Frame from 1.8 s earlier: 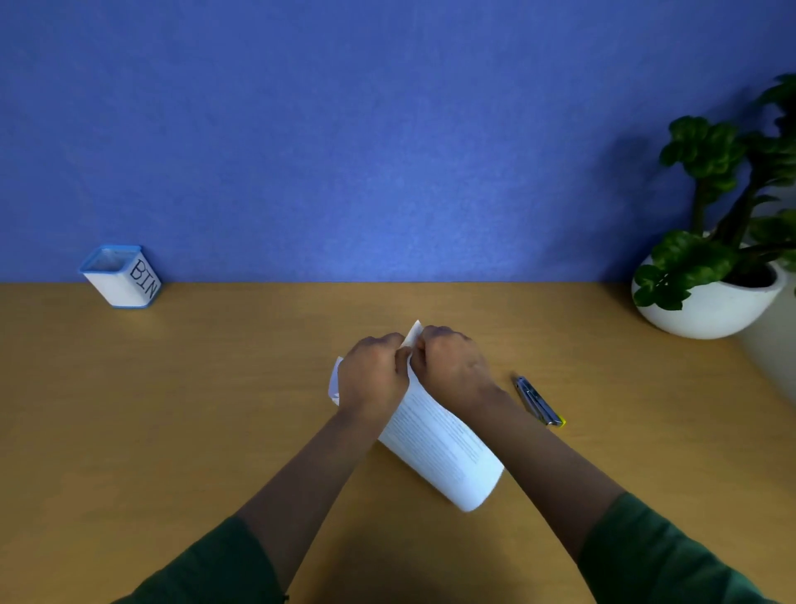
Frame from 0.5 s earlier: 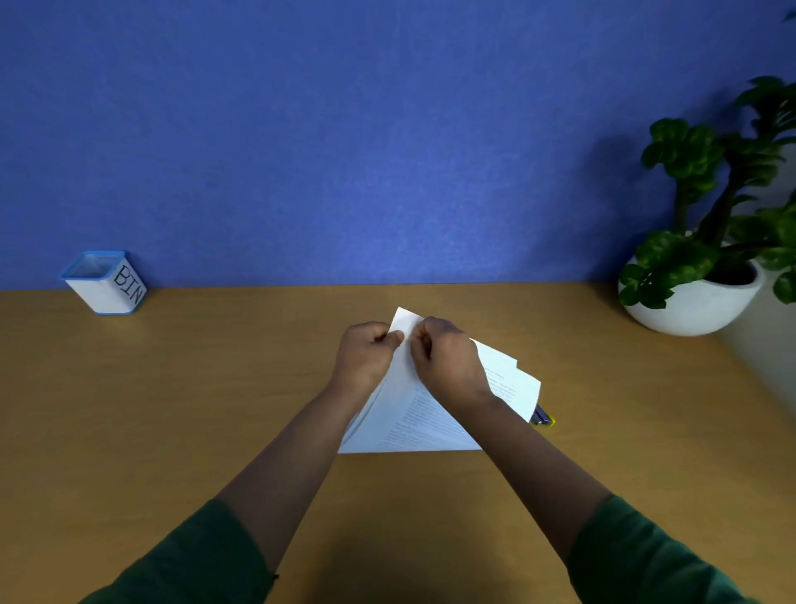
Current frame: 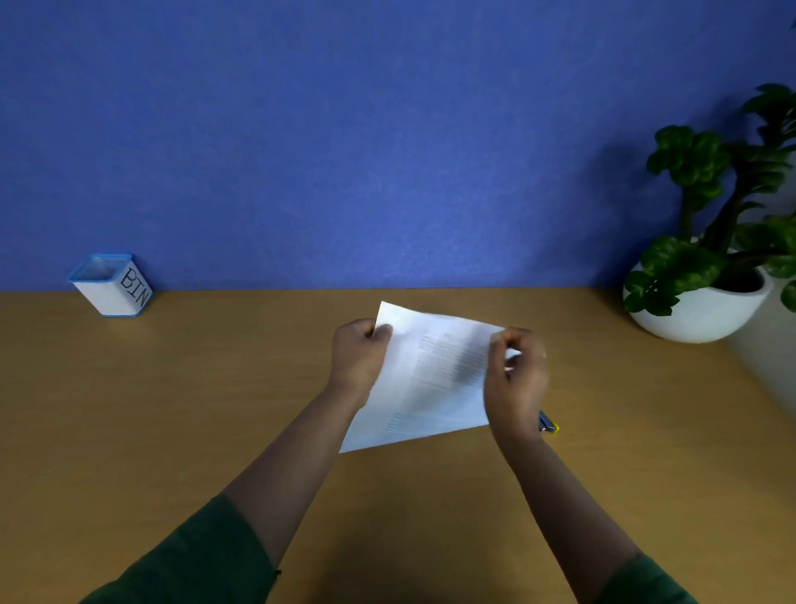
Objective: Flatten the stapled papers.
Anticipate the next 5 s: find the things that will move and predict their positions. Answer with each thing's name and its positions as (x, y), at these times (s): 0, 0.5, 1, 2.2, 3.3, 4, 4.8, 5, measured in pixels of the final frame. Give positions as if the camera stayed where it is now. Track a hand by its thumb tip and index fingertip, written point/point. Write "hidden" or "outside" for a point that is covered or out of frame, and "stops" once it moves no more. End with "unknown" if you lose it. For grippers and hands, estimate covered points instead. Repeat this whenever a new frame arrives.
stack of printed white papers: (430, 376) (427, 298) (396, 413) (385, 412) stops
left hand: (386, 327)/(388, 337) (351, 243)/(344, 244) (307, 356)/(307, 353) (234, 413)/(232, 383) (62, 385)/(38, 356) (60, 380)/(36, 353) (194, 383)/(187, 351) (255, 388)/(244, 357)
right hand: (499, 335)/(494, 339) (595, 361)/(579, 364) (548, 381)/(541, 383) (400, 349)/(393, 357) (111, 262)/(114, 268) (114, 242)/(119, 249) (310, 375)/(334, 353) (390, 401)/(414, 379)

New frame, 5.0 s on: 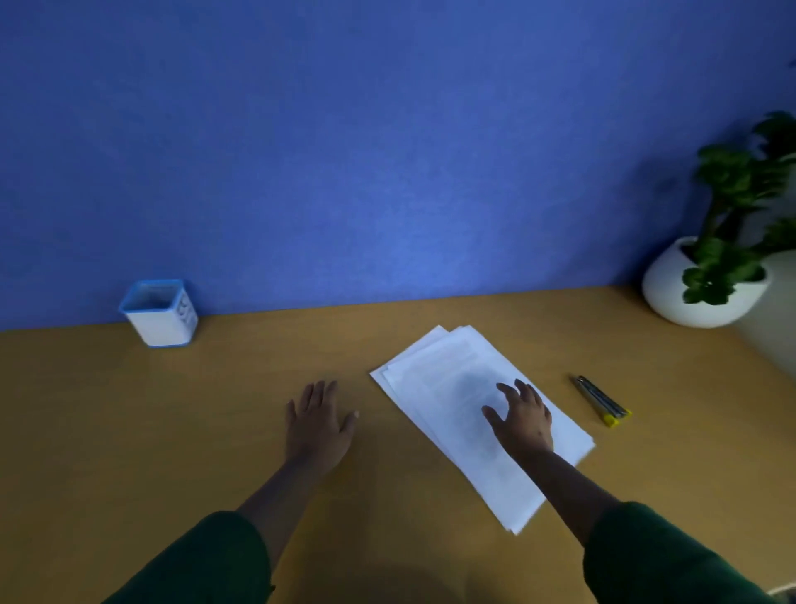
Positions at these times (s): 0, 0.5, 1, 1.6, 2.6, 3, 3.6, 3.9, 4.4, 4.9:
stack of printed white papers: (475, 415) (490, 417) (492, 416) (494, 417) (492, 403) (490, 352) (515, 325) (511, 356) (491, 321) (505, 355)
left hand: (353, 406)/(330, 377) (447, 408)/(396, 396) (454, 403)/(406, 400) (447, 392)/(427, 396) (455, 393)/(443, 391) (458, 368)/(445, 367) (423, 345)/(427, 331) (424, 366)/(427, 348) (431, 344)/(423, 336) (434, 389)/(424, 382)
right hand: (485, 405)/(500, 382) (520, 401)/(538, 378) (509, 413)/(533, 383) (509, 412)/(528, 388) (515, 405)/(536, 377) (540, 385)/(531, 386) (570, 355)/(575, 342) (564, 367)/(566, 350) (552, 344)/(591, 348) (522, 391)/(520, 385)

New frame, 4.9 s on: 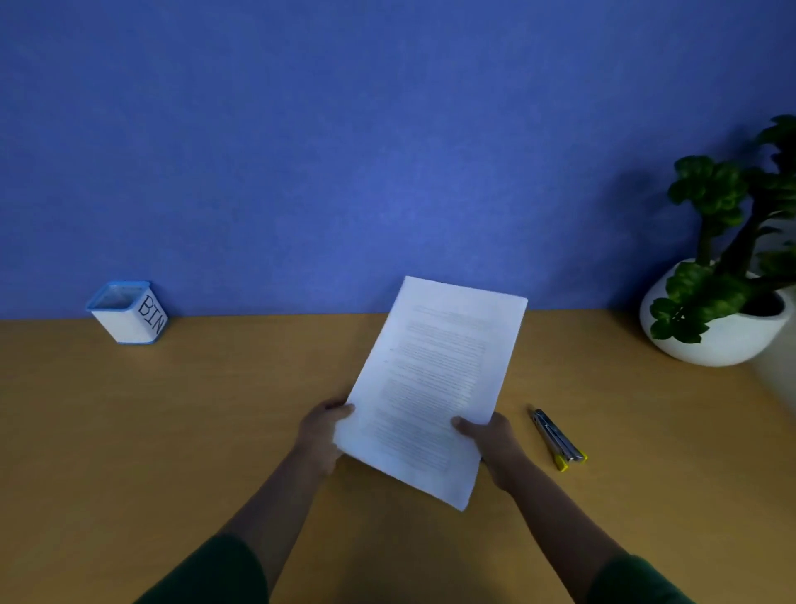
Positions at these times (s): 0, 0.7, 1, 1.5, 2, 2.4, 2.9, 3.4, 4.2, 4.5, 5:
stack of printed white papers: (435, 380) (422, 362) (422, 363) (443, 362) (419, 389) (415, 426) (425, 362) (414, 374) (420, 375) (438, 378) (440, 384)
left hand: (358, 409)/(355, 401) (383, 380)/(382, 360) (383, 385)/(380, 361) (370, 373)/(360, 368) (389, 405)/(385, 391) (360, 431)/(366, 415) (343, 380)/(345, 364) (344, 394)/(342, 379) (343, 408)/(345, 396) (339, 410)/(337, 405) (336, 396)/(336, 392)
right hand: (450, 420)/(456, 413) (449, 399)/(461, 379) (450, 403)/(461, 385) (456, 399)/(460, 394) (452, 410)/(456, 412) (498, 439)/(495, 433) (493, 400)/(493, 379) (477, 399)/(484, 385) (480, 400)/(486, 393) (492, 411)/(498, 409) (484, 438)/(489, 432)

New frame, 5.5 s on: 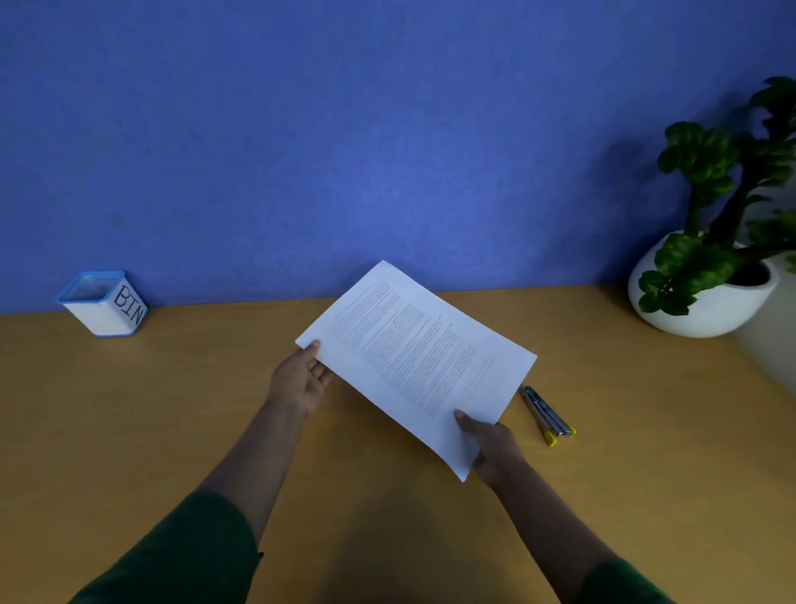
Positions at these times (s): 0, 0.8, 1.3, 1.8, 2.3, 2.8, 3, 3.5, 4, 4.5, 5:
stack of printed white papers: (417, 357) (389, 380) (396, 378) (420, 381) (424, 379) (431, 382) (426, 383) (425, 386) (418, 391) (415, 387) (410, 389)
yellow and metal stapler: (546, 415) (547, 414) (539, 382) (488, 330) (477, 307) (448, 268) (444, 275) (444, 288) (447, 289) (551, 351) (514, 419)
left hand: (323, 345)/(326, 341) (319, 320)/(319, 315) (338, 308)/(345, 307) (394, 283)/(401, 278) (403, 284)/(403, 282) (425, 293)/(416, 289) (423, 295)/(413, 290) (422, 295)/(415, 288) (429, 295)/(418, 287) (410, 295)/(399, 294) (398, 297)/(387, 299)
right hand: (450, 417)/(459, 413) (538, 429)/(562, 421) (530, 372)/(559, 370) (504, 287)/(461, 301) (454, 295)/(465, 291) (419, 277)/(429, 253) (417, 289)/(423, 260) (416, 298)/(419, 269) (418, 295)/(427, 275) (563, 305)/(540, 328) (506, 420)/(508, 420)

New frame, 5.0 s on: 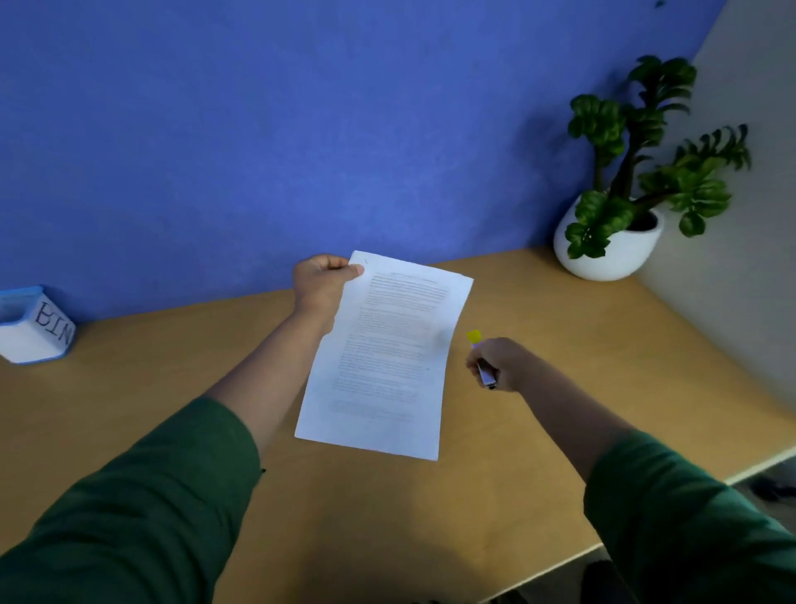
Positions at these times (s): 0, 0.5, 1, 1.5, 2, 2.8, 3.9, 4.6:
stack of printed white papers: (386, 354) (402, 342) (436, 339) (449, 337) (449, 320) (462, 316) stops
yellow and metal stapler: (483, 361) (529, 346) (563, 330) (569, 335) (569, 335) (569, 335) (557, 321) (535, 306)
left hand: (363, 269)/(354, 271) (365, 259)/(366, 267) (396, 261)/(398, 270) (405, 261)/(410, 269) (383, 259)/(386, 261) (435, 377)/(432, 368) (404, 346)/(398, 347) (390, 355)/(392, 355)
right hand: (473, 369)/(475, 367) (520, 352)/(531, 361) (555, 338)/(574, 336) (497, 339)/(520, 307) (508, 365)/(504, 367) (515, 350)/(522, 351) (554, 331)/(562, 336) (535, 316)/(543, 314)

